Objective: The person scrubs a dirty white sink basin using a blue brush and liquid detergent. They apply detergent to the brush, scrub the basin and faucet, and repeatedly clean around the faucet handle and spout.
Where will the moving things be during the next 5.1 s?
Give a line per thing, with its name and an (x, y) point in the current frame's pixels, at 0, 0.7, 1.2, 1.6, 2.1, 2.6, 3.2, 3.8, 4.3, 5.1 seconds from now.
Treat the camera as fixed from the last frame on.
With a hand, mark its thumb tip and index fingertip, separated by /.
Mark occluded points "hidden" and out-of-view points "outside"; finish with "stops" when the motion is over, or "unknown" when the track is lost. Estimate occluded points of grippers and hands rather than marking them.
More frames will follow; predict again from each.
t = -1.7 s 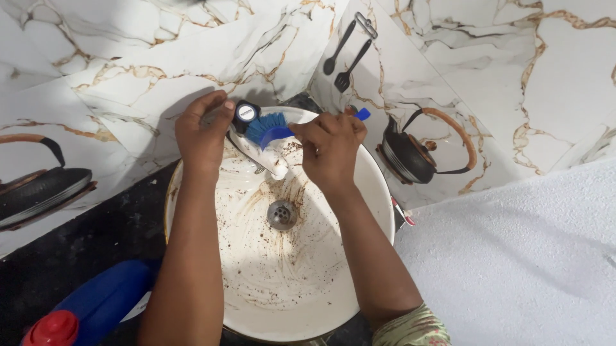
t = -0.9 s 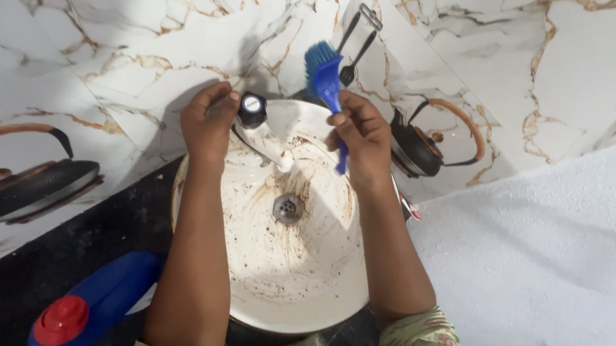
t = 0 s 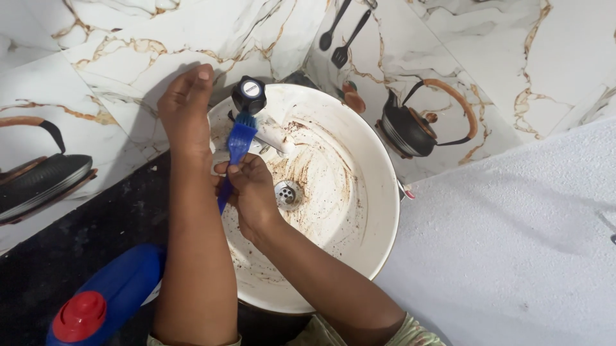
blue scrub brush: (234, 163) (237, 167) (239, 165) (238, 172) (243, 180) (252, 171) (247, 178) (231, 167) (229, 166) (251, 179)
left hand: (208, 72)/(209, 71) (207, 76)/(208, 73) (205, 77)/(202, 72) stops
right hand: (231, 164)/(230, 159) (238, 163)/(238, 158) (239, 165)/(240, 158) (238, 170)/(240, 164) (241, 172)/(243, 168) (246, 163)/(253, 164) (242, 163)/(240, 168) (227, 151)/(219, 155) (224, 149)/(214, 153) (246, 168)/(240, 170)

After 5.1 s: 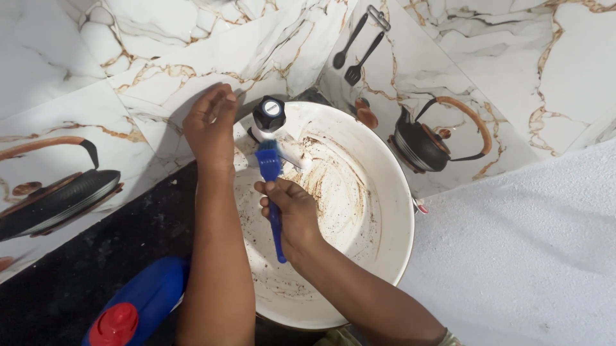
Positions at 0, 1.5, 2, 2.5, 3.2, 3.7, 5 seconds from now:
blue scrub brush: (272, 192) (355, 126) (322, 115) (341, 118) (323, 124) (321, 122) (339, 114)
left hand: (233, 98)/(226, 88) (243, 98)/(239, 90) (245, 99)/(240, 90) (254, 101)/(246, 93) (260, 104)/(250, 94) (258, 105)/(251, 95) (280, 114)/(275, 94)
right hand: (268, 182)/(262, 183) (344, 125)/(349, 120) (309, 123)/(315, 119) (321, 116)/(327, 114) (310, 128)/(310, 127) (310, 125)/(308, 122) (314, 122)/(318, 120)

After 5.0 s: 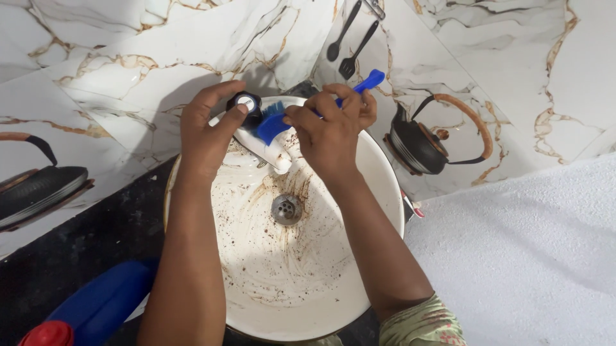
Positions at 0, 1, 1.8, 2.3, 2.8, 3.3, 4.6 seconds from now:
blue scrub brush: (313, 109) (304, 125) (318, 107) (285, 115) (288, 114) (281, 122) (243, 122)
left hand: (247, 108)/(243, 86) (269, 134)/(265, 116) (247, 119)/(247, 89) (262, 152)/(257, 94) (262, 141)/(252, 84) (270, 143)/(248, 83) (253, 152)/(242, 74)
right hand: (286, 117)/(288, 115) (358, 92)/(368, 87) (287, 117)/(291, 109) (268, 128)/(270, 121) (271, 124)/(269, 118) (269, 130)/(264, 123) (273, 132)/(260, 124)

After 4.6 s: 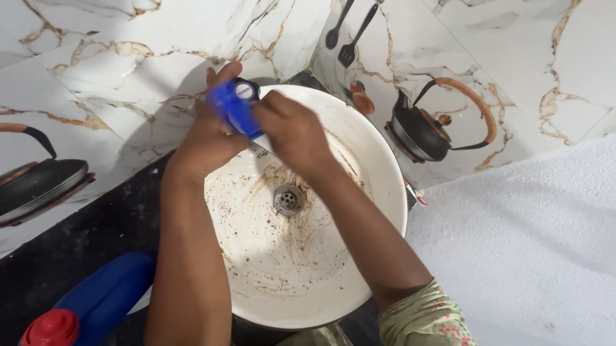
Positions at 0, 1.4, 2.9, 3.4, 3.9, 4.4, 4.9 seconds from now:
blue scrub brush: (239, 111) (277, 111) (290, 101) (301, 96) (292, 104) (311, 87) (304, 86)
left hand: (250, 143)/(236, 64) (245, 143)/(242, 71) (246, 142)/(242, 72) (248, 141)/(248, 67) (252, 138)/(247, 68) (250, 139)/(243, 68) (246, 140)/(242, 66)
right hand: (269, 121)/(255, 113) (287, 115)/(280, 108) (258, 122)/(267, 101) (259, 125)/(266, 109) (266, 127)/(270, 111) (271, 113)/(278, 95) (262, 117)/(271, 100)

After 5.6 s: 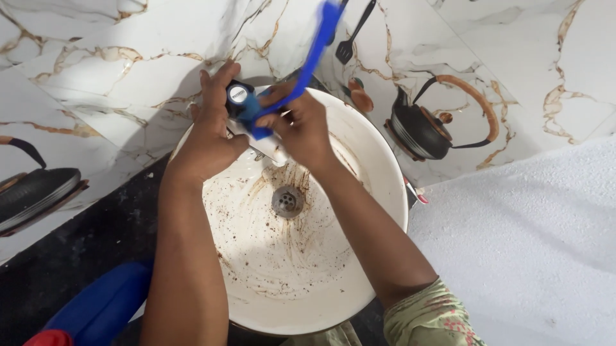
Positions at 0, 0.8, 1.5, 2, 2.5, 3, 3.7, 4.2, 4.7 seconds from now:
blue scrub brush: (296, 91) (309, 84) (297, 94) (301, 96) (307, 98) (306, 102) (298, 95) (290, 81) (247, 40)
left hand: (248, 140)/(236, 63) (241, 143)/(235, 65) (240, 143)/(236, 66) (241, 145)/(234, 62) (239, 145)/(236, 69) (191, 106)/(192, 78) (210, 101)/(211, 81) (197, 88)/(207, 78) (184, 83)/(197, 78)
right hand: (260, 124)/(266, 105) (267, 112)/(275, 93) (258, 116)/(273, 97) (261, 114)/(271, 97) (270, 119)/(277, 100) (272, 123)/(278, 108) (266, 114)/(272, 99) (263, 107)/(264, 91) (227, 64)/(227, 62)

